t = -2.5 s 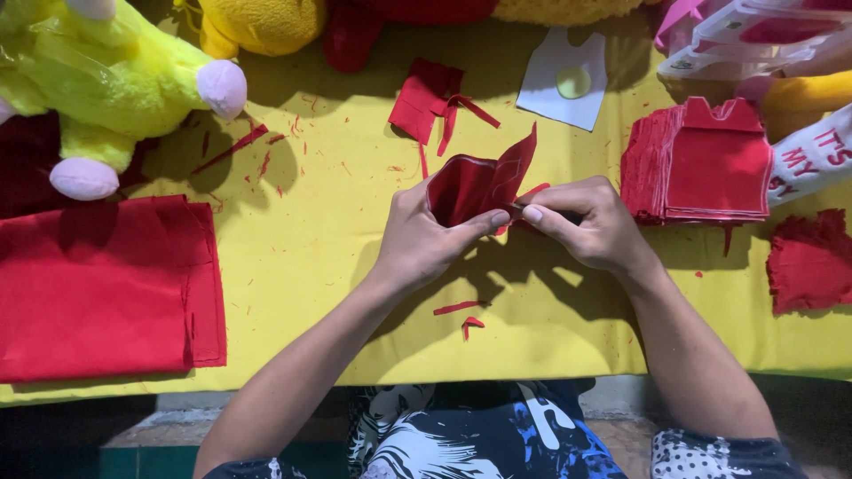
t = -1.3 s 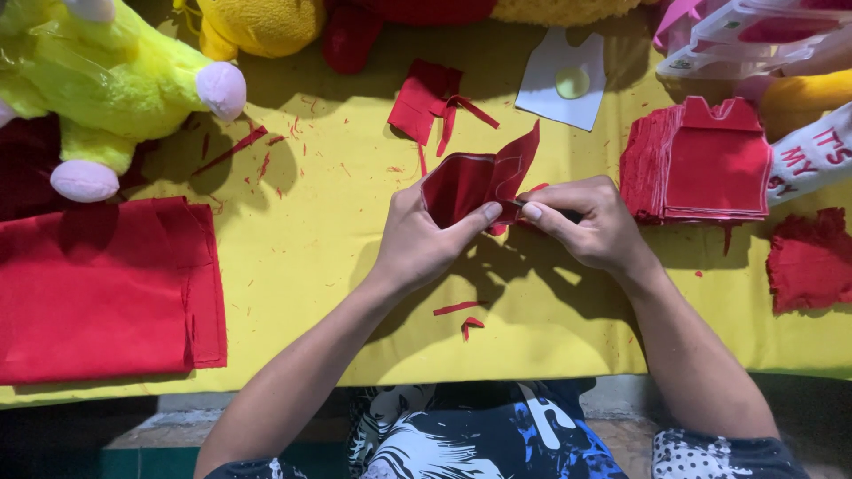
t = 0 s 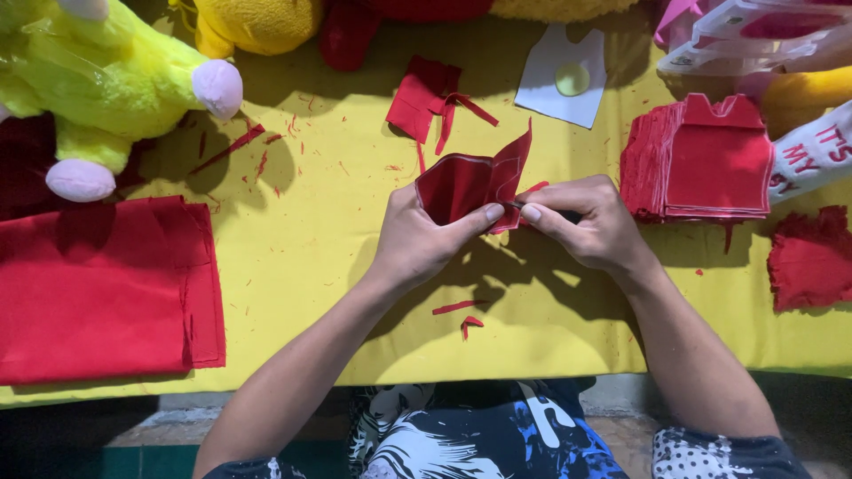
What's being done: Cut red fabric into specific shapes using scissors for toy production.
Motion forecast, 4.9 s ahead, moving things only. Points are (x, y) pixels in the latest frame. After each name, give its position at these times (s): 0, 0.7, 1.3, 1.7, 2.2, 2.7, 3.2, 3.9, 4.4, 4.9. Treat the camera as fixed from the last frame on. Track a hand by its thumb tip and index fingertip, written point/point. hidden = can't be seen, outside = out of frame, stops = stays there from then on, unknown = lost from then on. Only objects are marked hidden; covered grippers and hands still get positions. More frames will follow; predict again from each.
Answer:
red fabric piece with white outline: (475, 184) (476, 186) (476, 184) (475, 185) (476, 185) (478, 191) (477, 186) (488, 209) (493, 208) (475, 200)
small dark thread snips: (547, 210) (548, 214) (547, 214) (544, 213) (547, 214) (553, 208) (570, 191) (562, 206) (582, 208) (543, 218)
left hand: (500, 211)/(479, 204) (503, 217)/(476, 213) (505, 218)/(476, 212) (506, 215)/(476, 212) (505, 218)/(477, 216) (495, 204)/(495, 193) (492, 198)/(482, 172) (497, 231)/(494, 157) (497, 215)/(502, 189) (494, 210)/(500, 195)
right hand: (524, 203)/(515, 220) (522, 209)/(517, 225) (521, 209)/(514, 224) (519, 209)/(510, 220) (524, 207)/(512, 221) (537, 207)/(516, 203) (533, 208)/(522, 185) (529, 220)/(519, 215) (550, 209)/(542, 173) (522, 220)/(516, 200)

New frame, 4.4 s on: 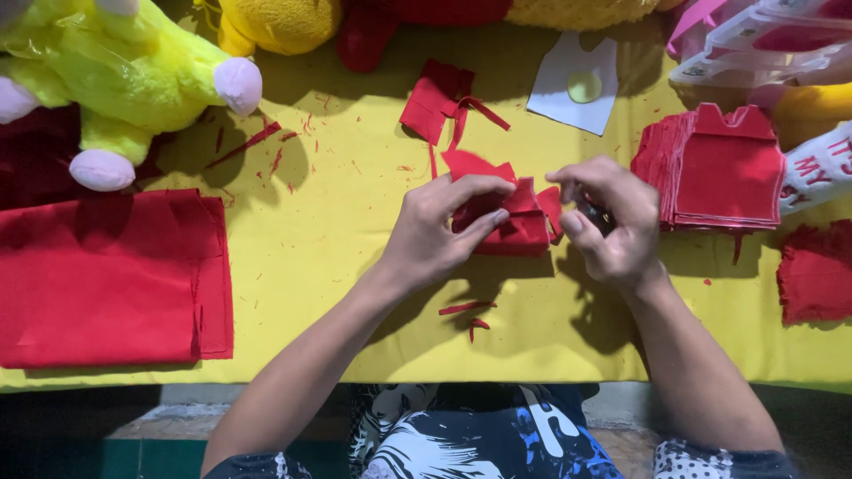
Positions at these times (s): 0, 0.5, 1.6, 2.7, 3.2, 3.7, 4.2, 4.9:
red fabric piece with white outline: (503, 208) (485, 199) (491, 201) (493, 206) (493, 206) (492, 201) (488, 201) (487, 195)
small dark thread snips: (591, 210) (552, 219) (549, 220) (553, 226) (554, 225) (553, 221) (559, 208) (553, 207)
left hand: (506, 214)/(513, 189) (503, 210)/(510, 195) (508, 220)/(520, 203) (512, 229)/(526, 198) (515, 225)/(526, 193) (511, 216)/(525, 182) (503, 206)/(511, 180) (492, 198)/(500, 174)
right hand: (559, 210)/(552, 175) (531, 220)/(525, 201) (532, 221)/(521, 209) (531, 225)/(525, 215) (530, 223)/(520, 212) (532, 220)/(526, 208) (538, 213)/(535, 191) (531, 212)/(531, 189)

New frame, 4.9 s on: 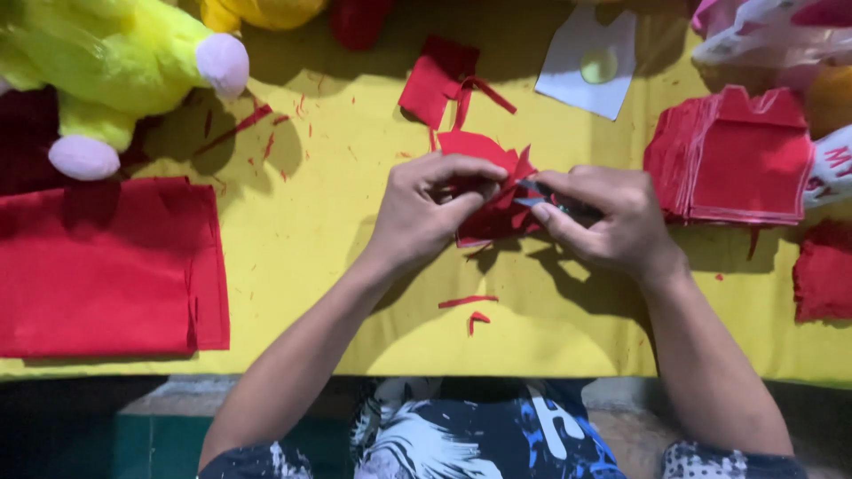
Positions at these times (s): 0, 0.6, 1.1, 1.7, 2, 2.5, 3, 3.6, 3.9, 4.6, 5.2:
small dark thread snips: (556, 201) (539, 198) (547, 201) (549, 203) stops
left hand: (493, 192)/(501, 167) (496, 186)/(493, 155) (504, 198)/(507, 164) (511, 202)/(512, 171) (513, 203)/(511, 172) (518, 203)/(517, 166) (515, 202)/(511, 161) (516, 205)/(510, 164) (518, 206)/(512, 165) (517, 210)/(510, 165) (521, 214)/(515, 168)
right hand: (534, 206)/(534, 182) (515, 197)/(509, 175) (521, 195)/(514, 180) (529, 198)/(519, 188) (531, 197)/(523, 190) (530, 196)/(521, 187) (529, 196)/(519, 184) (527, 196)/(517, 186) (527, 194)/(518, 187) (528, 194)/(519, 194) (528, 196)/(523, 202)

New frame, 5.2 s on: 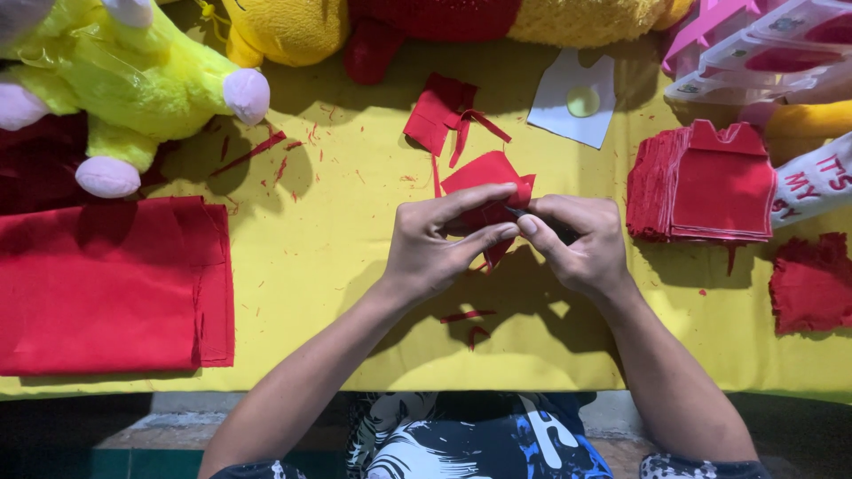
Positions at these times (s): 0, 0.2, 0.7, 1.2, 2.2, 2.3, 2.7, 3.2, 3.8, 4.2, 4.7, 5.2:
left hand: (517, 230)/(512, 187) (517, 231)/(512, 188) (517, 231)/(516, 189) (518, 232)/(518, 190) (518, 234)/(519, 189) (518, 235)/(520, 190) (520, 235)/(518, 191) (519, 234)/(517, 187) (505, 216)/(499, 165) (489, 199)/(494, 167) (502, 211)/(493, 171) (507, 214)/(507, 173)
right hand: (523, 214)/(518, 220) (525, 215)/(518, 223) (524, 216)/(517, 228) (523, 217)/(519, 231) (522, 214)/(518, 235) (521, 214)/(518, 235) (521, 214)/(516, 237) (532, 215)/(524, 228) (540, 213)/(526, 217) (527, 225)/(523, 219) (542, 221)/(532, 211) (539, 227)/(531, 213)

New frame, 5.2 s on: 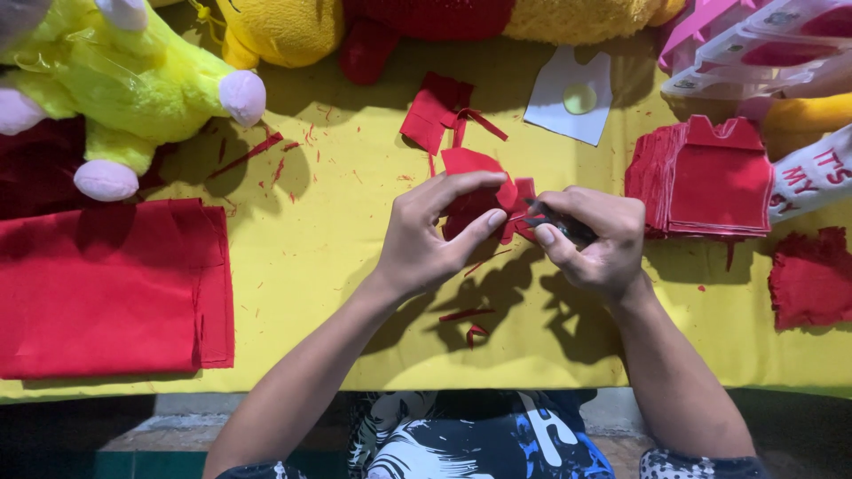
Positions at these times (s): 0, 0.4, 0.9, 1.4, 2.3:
small dark thread snips: (560, 224) (556, 229) (546, 239) (550, 221) (547, 227)
left hand: (503, 212)/(503, 170) (497, 203)/(499, 170) (497, 208)/(503, 186) (498, 212)/(503, 195) (507, 232)/(511, 205)
right hand: (536, 224)/(528, 211) (532, 232)/(529, 217) (528, 246)/(522, 227) (528, 224)/(518, 216) (524, 224)/(512, 230)

